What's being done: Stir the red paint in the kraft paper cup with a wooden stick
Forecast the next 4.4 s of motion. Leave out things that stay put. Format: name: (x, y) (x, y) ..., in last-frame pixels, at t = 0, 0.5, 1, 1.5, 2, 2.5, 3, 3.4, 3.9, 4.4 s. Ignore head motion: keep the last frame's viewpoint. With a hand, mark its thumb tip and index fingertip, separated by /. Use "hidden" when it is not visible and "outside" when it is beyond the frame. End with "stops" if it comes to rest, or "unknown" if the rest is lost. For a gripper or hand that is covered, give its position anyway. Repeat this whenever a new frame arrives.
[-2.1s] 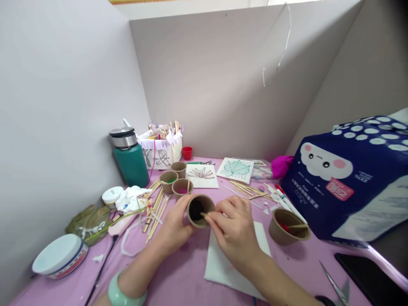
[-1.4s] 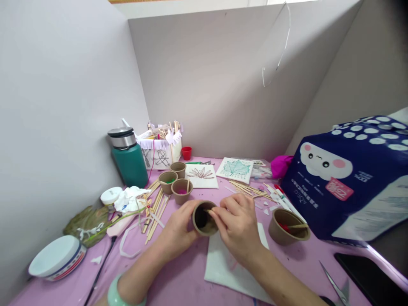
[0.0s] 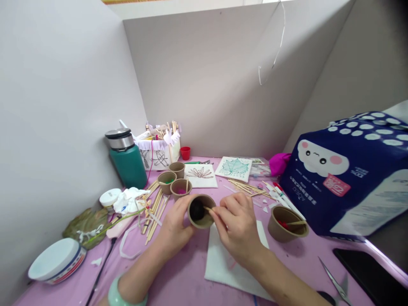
kraft paper cup with black paint: (201, 212) (201, 213) (204, 223) (202, 220) (202, 217) (200, 216) (202, 217) (202, 215) (205, 226) (204, 222)
wooden stick with black paint: (207, 208) (206, 208) (203, 216) (204, 225) (203, 223) (200, 218) (205, 210) (206, 219) (204, 224) (203, 222)
left hand: (199, 220)/(203, 199) (199, 221)/(202, 199) (208, 236)/(210, 207) (207, 233)/(208, 205) (205, 227)/(206, 203) (204, 225)/(203, 201) (204, 225)/(205, 202) (205, 227)/(204, 202) (205, 246)/(208, 212) (205, 235)/(206, 207)
right hand: (213, 210)/(211, 218) (213, 212)/(210, 219) (212, 211)/(212, 219) (211, 216)/(213, 225) (210, 215)/(213, 224) (210, 214)/(210, 220) (212, 210)/(211, 217) (210, 214)/(212, 222) (210, 219)/(212, 227) (211, 217)/(212, 226)

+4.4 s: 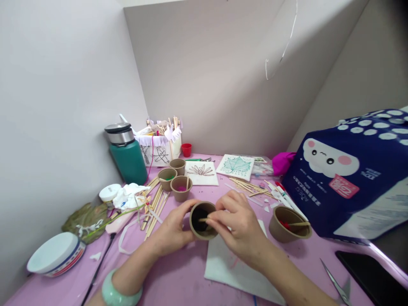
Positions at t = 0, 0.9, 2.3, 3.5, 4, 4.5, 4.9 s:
kraft paper cup with black paint: (203, 220) (199, 210) (200, 212) (203, 238) (199, 220) stops
wooden stick with black paint: (203, 220) (200, 216) (203, 213) (201, 229) (201, 218) (203, 222) (206, 211)
left hand: (204, 233)/(206, 205) (196, 216)/(199, 195) (203, 227)/(202, 198) (200, 260)/(209, 221) (198, 230)/(200, 202) (201, 233)/(202, 201) (201, 228)/(204, 201)
right hand: (211, 216)/(212, 224) (210, 213)/(209, 222) (212, 212)/(211, 217) (211, 227)/(213, 238) (211, 218)/(207, 225) (211, 217)/(211, 223) (213, 211)/(213, 220)

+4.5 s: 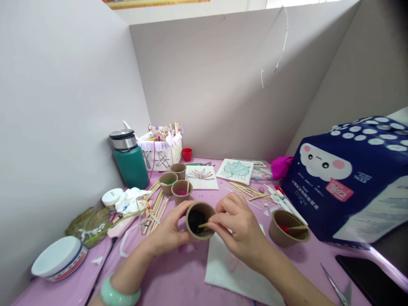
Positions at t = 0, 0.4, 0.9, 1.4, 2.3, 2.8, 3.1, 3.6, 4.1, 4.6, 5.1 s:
kraft paper cup with black paint: (200, 221) (201, 221) (200, 219) (201, 219) (201, 218) (202, 220) (202, 223) (197, 246) (201, 235) (199, 220) (198, 217)
wooden stick with black paint: (203, 225) (207, 215) (201, 221) (206, 215) (204, 215) (204, 215) (206, 219) (198, 239) (201, 227) (204, 215) (197, 223)
left hand: (202, 237)/(203, 205) (201, 232)/(204, 205) (201, 229)/(202, 204) (199, 228)/(202, 205) (200, 227)/(202, 203) (204, 233)/(204, 204) (203, 241)/(206, 208) (190, 274)/(207, 226) (198, 255)/(206, 216) (198, 228)/(201, 204) (199, 226)/(200, 202)
right hand: (211, 220)/(211, 227) (214, 215)/(214, 224) (210, 216)/(211, 224) (212, 216)/(212, 225) (214, 213)/(212, 221) (213, 213)/(211, 221) (214, 216)/(214, 224) (209, 235)/(208, 244) (212, 229)/(209, 238) (212, 220)/(211, 228) (208, 221)/(209, 228)

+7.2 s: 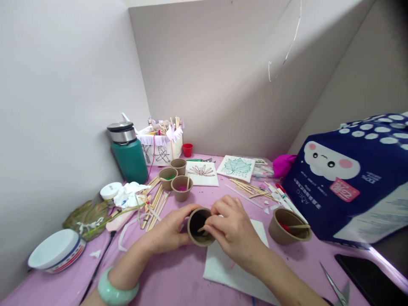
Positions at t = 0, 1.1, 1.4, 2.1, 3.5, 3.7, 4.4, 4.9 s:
kraft paper cup with black paint: (201, 227) (201, 220) (200, 219) (201, 217) (219, 187) (221, 187) stops
wooden stick with black paint: (201, 229) (202, 222) (201, 223) (200, 221) (221, 193) (228, 190) (226, 185) (226, 185)
kraft paper cup with red paint: (288, 227) (288, 227) (288, 227) (288, 227) (288, 227) (288, 227) (288, 228) (200, 213)
wooden stick with red paint: (299, 226) (299, 226) (299, 226) (299, 226) (299, 226) (299, 226) (296, 229) (206, 210)
left hand: (203, 240)/(208, 214) (199, 232)/(205, 207) (199, 228)/(203, 204) (197, 226)/(201, 202) (196, 222)/(196, 193) (197, 226)/(201, 199) (194, 223)/(201, 200) (195, 226)/(197, 196)
right hand: (207, 221)/(209, 229) (210, 217)/(210, 225) (210, 217)/(210, 224) (210, 215)/(210, 223) (214, 194)/(224, 173) (218, 192)/(227, 175) (277, 226)/(288, 197) (197, 229)/(200, 186)

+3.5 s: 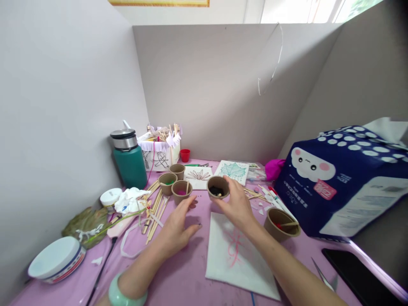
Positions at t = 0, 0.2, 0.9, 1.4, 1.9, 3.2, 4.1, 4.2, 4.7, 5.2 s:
wooden stick with black paint: (220, 196) (226, 193) (224, 188) stops
kraft paper cup with red paint: (280, 225) (280, 225) (280, 225) (202, 214) (199, 213) (199, 211) (199, 210) (199, 210) (196, 216) (196, 218)
wooden stick with red paint: (289, 224) (289, 224) (287, 225) (208, 210) (205, 212) (203, 212) (205, 213) (206, 213) (204, 220) (203, 224)
kraft paper cup with water: (177, 171) (177, 171) (177, 171) (177, 171) (177, 171) (177, 171) (181, 166) (182, 162) (175, 171) (172, 204)
left hand: (197, 224)/(197, 197) (198, 228)/(201, 202) (195, 225)/(201, 202) (196, 228)/(198, 199) (202, 231)/(201, 205) (176, 171)/(169, 166) (189, 164)/(180, 162) (190, 159)/(180, 158) (182, 167)/(171, 155) (178, 214)/(175, 190)
right hand: (213, 196)/(222, 177) (217, 195)/(224, 178) (271, 224)/(280, 198) (199, 230)/(201, 189) (212, 210)/(208, 208) (208, 211)/(206, 214) (205, 219)/(203, 214) (205, 219)/(203, 215) (202, 223)/(200, 221) (202, 227)/(199, 225)

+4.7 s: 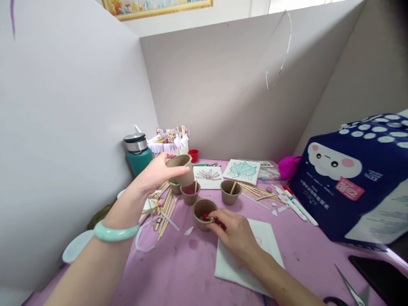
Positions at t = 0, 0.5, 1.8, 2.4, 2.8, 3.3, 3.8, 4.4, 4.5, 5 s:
kraft paper cup with water: (182, 171) (180, 202) (184, 202) (185, 202) (185, 202) (184, 201) (159, 169) (178, 202) (178, 203) (178, 207)
left hand: (188, 167)/(179, 156) (186, 212)/(183, 189) (185, 211)/(186, 196) (184, 210)/(184, 200) (183, 211)/(185, 199) (186, 211)/(185, 194) (170, 169)/(153, 155) (186, 209)/(181, 187) (186, 210)/(179, 186) (186, 213)/(182, 189)
right hand: (210, 222)/(208, 220) (210, 226)/(208, 224) (211, 226)/(209, 224) (211, 227)/(209, 224) (211, 226)/(208, 224) (211, 226)/(209, 225) (211, 225)/(209, 224) (217, 217)/(214, 214) stops

